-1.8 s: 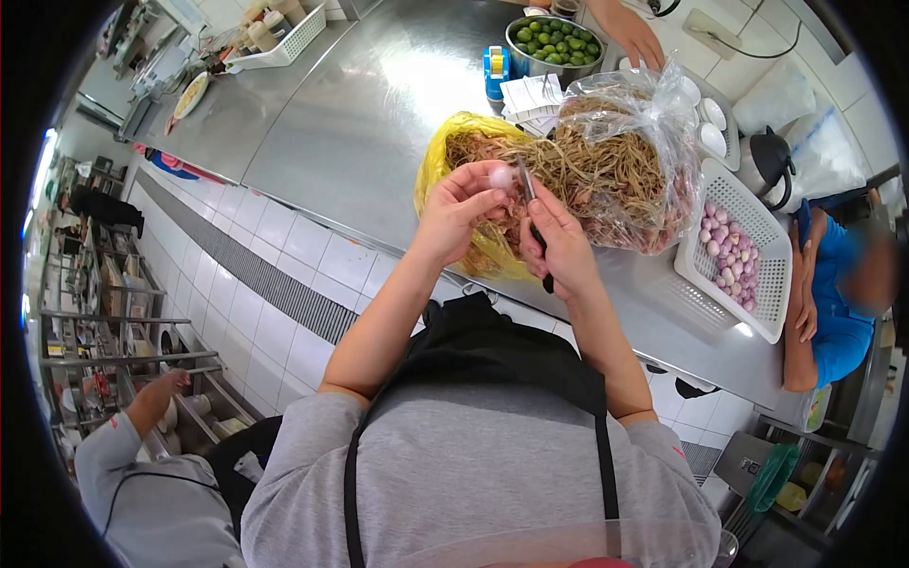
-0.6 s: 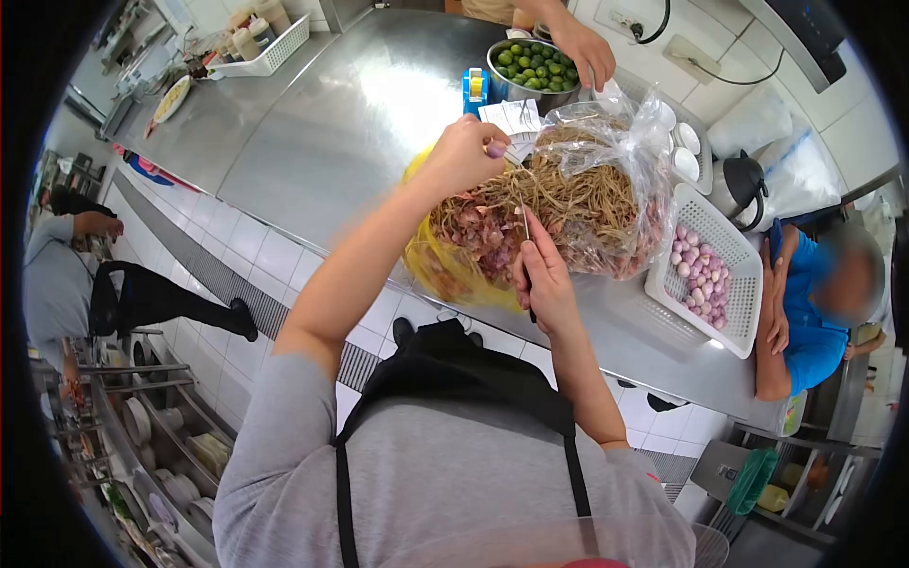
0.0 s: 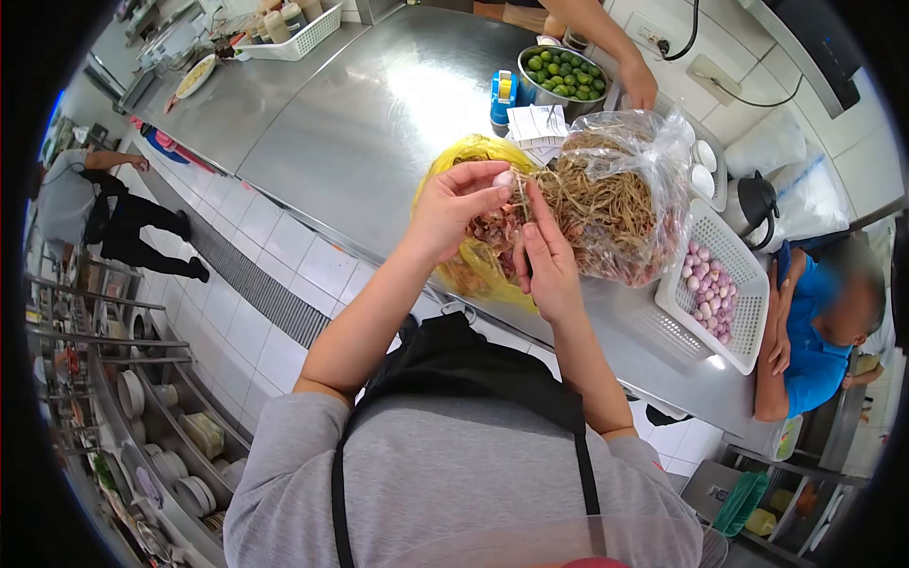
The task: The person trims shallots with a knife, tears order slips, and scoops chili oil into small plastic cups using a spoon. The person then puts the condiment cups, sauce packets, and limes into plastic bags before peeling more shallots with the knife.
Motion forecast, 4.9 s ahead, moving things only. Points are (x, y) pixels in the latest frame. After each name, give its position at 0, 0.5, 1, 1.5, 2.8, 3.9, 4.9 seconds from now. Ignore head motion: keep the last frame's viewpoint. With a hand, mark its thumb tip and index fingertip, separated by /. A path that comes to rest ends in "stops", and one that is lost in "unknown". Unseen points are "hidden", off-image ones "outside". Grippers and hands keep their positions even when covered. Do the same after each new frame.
peeled shallot: (504, 180) (518, 199) (503, 198) (470, 189) hidden hidden hidden
black-handled knife: (525, 230) (545, 223) (525, 225) (524, 204) (606, 220) hidden (515, 252)
left hand: (503, 187)/(507, 165) (510, 201)/(519, 177) (498, 197)/(507, 178) (462, 188)/(475, 174) (497, 192)/(500, 186) (491, 106)/(490, 72) (500, 185)/(510, 118)
right hand: (529, 223)/(527, 183) (546, 226)/(542, 189) (525, 230)/(521, 191) (528, 202)/(528, 188) (609, 258)/(629, 220) (499, 178)/(505, 136) unknown

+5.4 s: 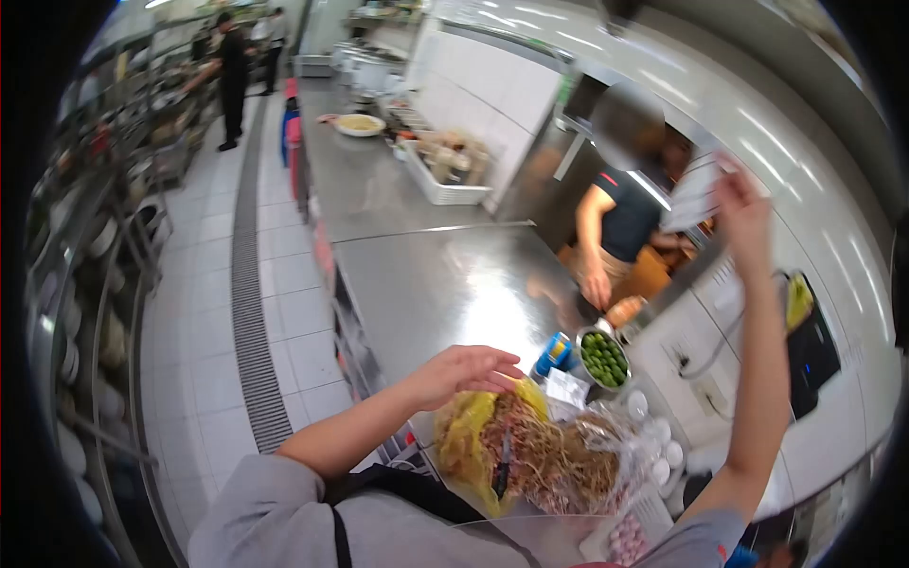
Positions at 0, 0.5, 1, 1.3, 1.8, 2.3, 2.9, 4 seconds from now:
white order slip: (692, 195) (289, 232) (408, 113) (522, 88) (558, 68) hidden hidden hidden
white order slip: hidden (264, 211) (241, 162) (285, 145) (311, 134) (159, 187) hidden hidden
left hand: (496, 361)/(516, 357) (256, 214)/(273, 199) (240, 155)/(236, 148) (276, 135)/(284, 137) (305, 129)/(309, 129) (160, 189)/(160, 176) unknown
right hand: (717, 181)/(716, 148) (312, 212)/(296, 215) (425, 110)/(415, 107) (528, 78)/(528, 75) (562, 65)/(566, 67) (172, 196)/(166, 199) unknown

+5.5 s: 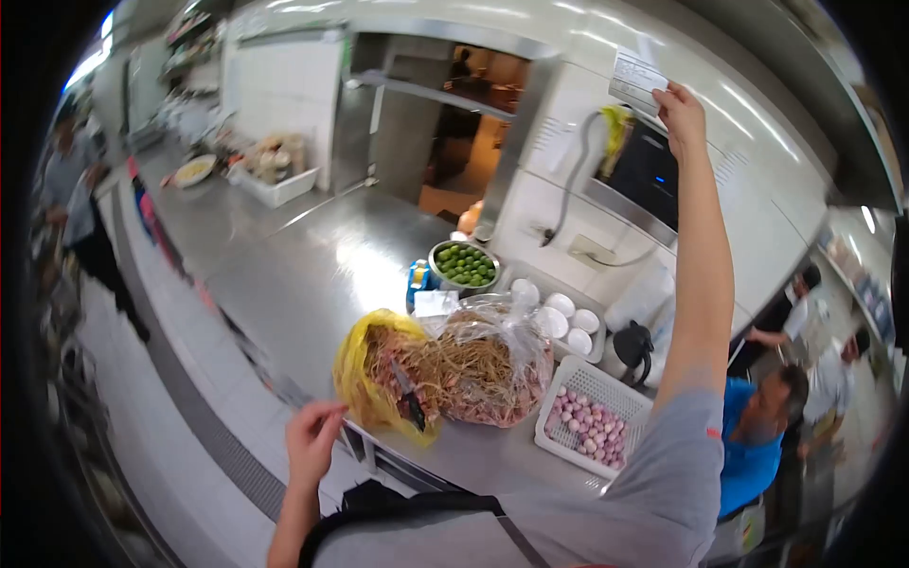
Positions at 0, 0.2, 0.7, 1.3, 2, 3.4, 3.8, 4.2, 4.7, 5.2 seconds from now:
white order slip: (638, 82) (452, 156) (228, 508) outside hidden hidden hidden hidden hidden hidden
white order slip: hidden hidden hidden hidden hidden hidden hidden outside (197, 387) (311, 212)
blue tape dispenser: (418, 283) (418, 283) (418, 283) (418, 283) (418, 283) (418, 283) (418, 283) (418, 283) (408, 282) (334, 272)
left hand: (337, 412)/(342, 406) (335, 352)/(363, 322) (167, 505)/(190, 457) unknown
right hand: (652, 88)/(657, 77) (482, 153)/(479, 112) (225, 478)/(186, 479) outside unknown

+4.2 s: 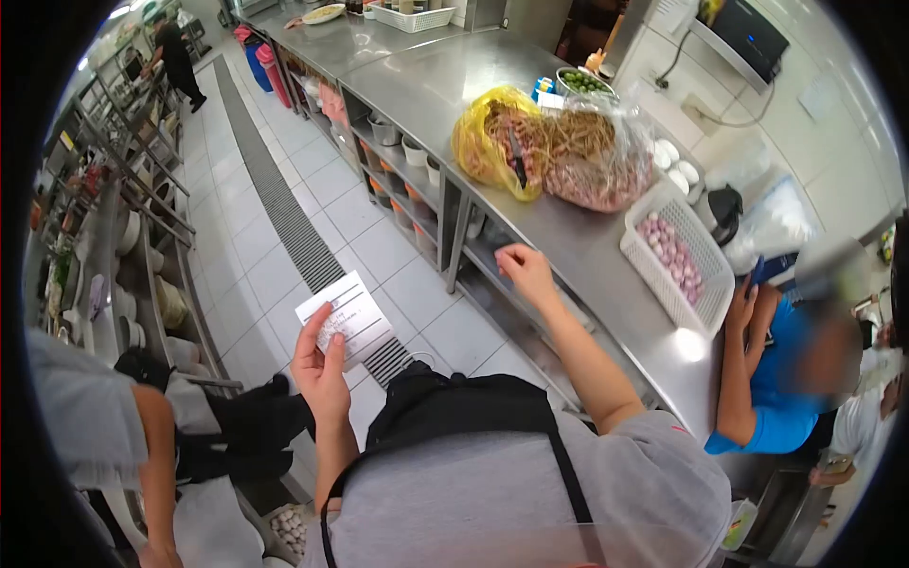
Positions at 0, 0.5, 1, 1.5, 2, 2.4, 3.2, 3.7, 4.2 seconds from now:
white order slip: (345, 321) (322, 119) (451, 27) hidden hidden hidden (475, 26) (534, 47) (714, 60)
blue tape dispenser: (543, 89) (534, 89) (467, 75) (460, 78) (464, 85) (461, 88) (457, 74) stops
left hand: (338, 333)/(323, 305) (318, 124)/(310, 111) (462, 37)/(456, 25) (480, 50)/(480, 48) (480, 52)/(477, 48) (478, 54)/(474, 50) (472, 28)/(476, 9) (486, 50)/(494, 24) (414, 93)/(413, 65)
right hand: (499, 251)/(500, 255) (529, 85)/(546, 78) (462, 75)/(481, 65) (464, 66)/(462, 70) (459, 80)/(459, 83) (454, 75)/(455, 79) (499, 27)/(503, 31) (554, 38)/(572, 40) (731, 57)/(737, 57)

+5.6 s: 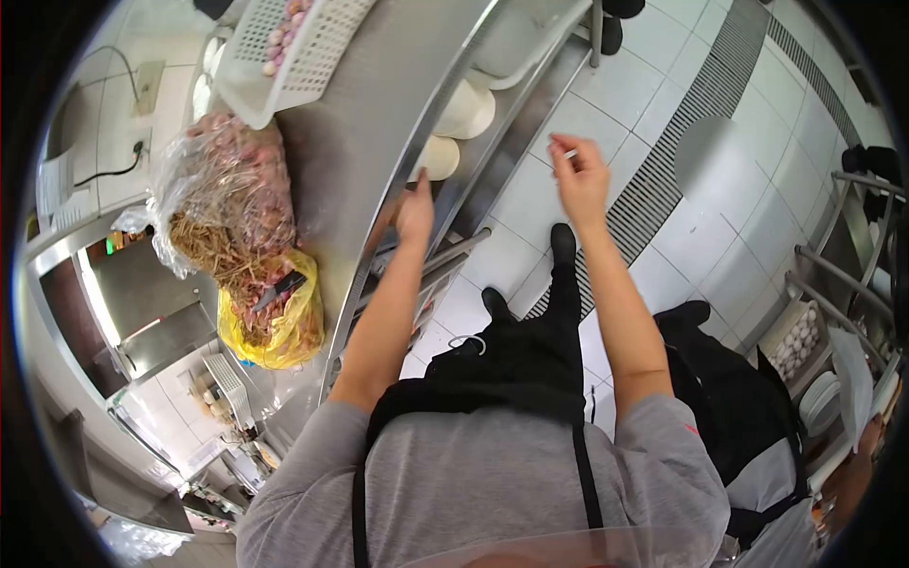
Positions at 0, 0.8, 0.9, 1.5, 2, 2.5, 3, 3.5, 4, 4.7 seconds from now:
white paper tub: hidden hidden (403, 212) (416, 273) (433, 282) (466, 282) (472, 400) (562, 419) (502, 415) (841, 134)
white paper tub: (439, 156) (440, 155) (441, 151) (446, 153) (397, 223) (453, 221) (450, 451) (595, 410) (543, 416) (856, 136)
left hand: (430, 167)/(407, 170) (394, 243)/(391, 222) (400, 249)/(394, 232) (424, 297)/(413, 297) (436, 302)/(424, 303) (430, 274)/(464, 255) (398, 391)/(451, 368) (489, 325)/(506, 308) (493, 386)/(531, 356) (729, 169)/(719, 184)
right hand: (552, 146)/(553, 136) (426, 157)/(428, 152) (421, 152)/(425, 145) (407, 150)/(412, 144) (404, 200)/(411, 197) (510, 257)/(509, 252) (445, 539)/(416, 558) (569, 430)/(580, 420) (506, 448)/(529, 441) (839, 164)/(848, 163)

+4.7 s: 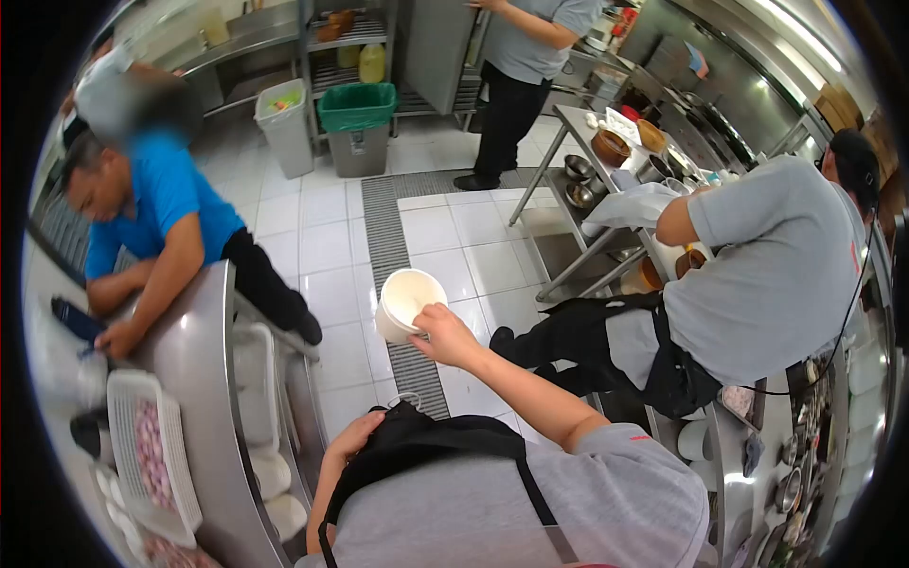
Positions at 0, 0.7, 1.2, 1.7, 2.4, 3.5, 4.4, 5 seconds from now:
white paper tub: (401, 319) (625, 122) (632, 139) hidden hidden hidden hidden hidden
white paper tub: (412, 300) (634, 114) (634, 135) hidden hidden hidden hidden hidden
left hand: (379, 410)/(391, 412) (376, 231)/(383, 256) (428, 181)/(427, 210) (381, 249)/(395, 263) (437, 517)/(431, 511) outside outside outside
right hand: (414, 335)/(418, 326) (627, 117)/(634, 115) (637, 137)/(640, 134) (409, 167)/(405, 162) (365, 504)/(367, 508) outside outside outside

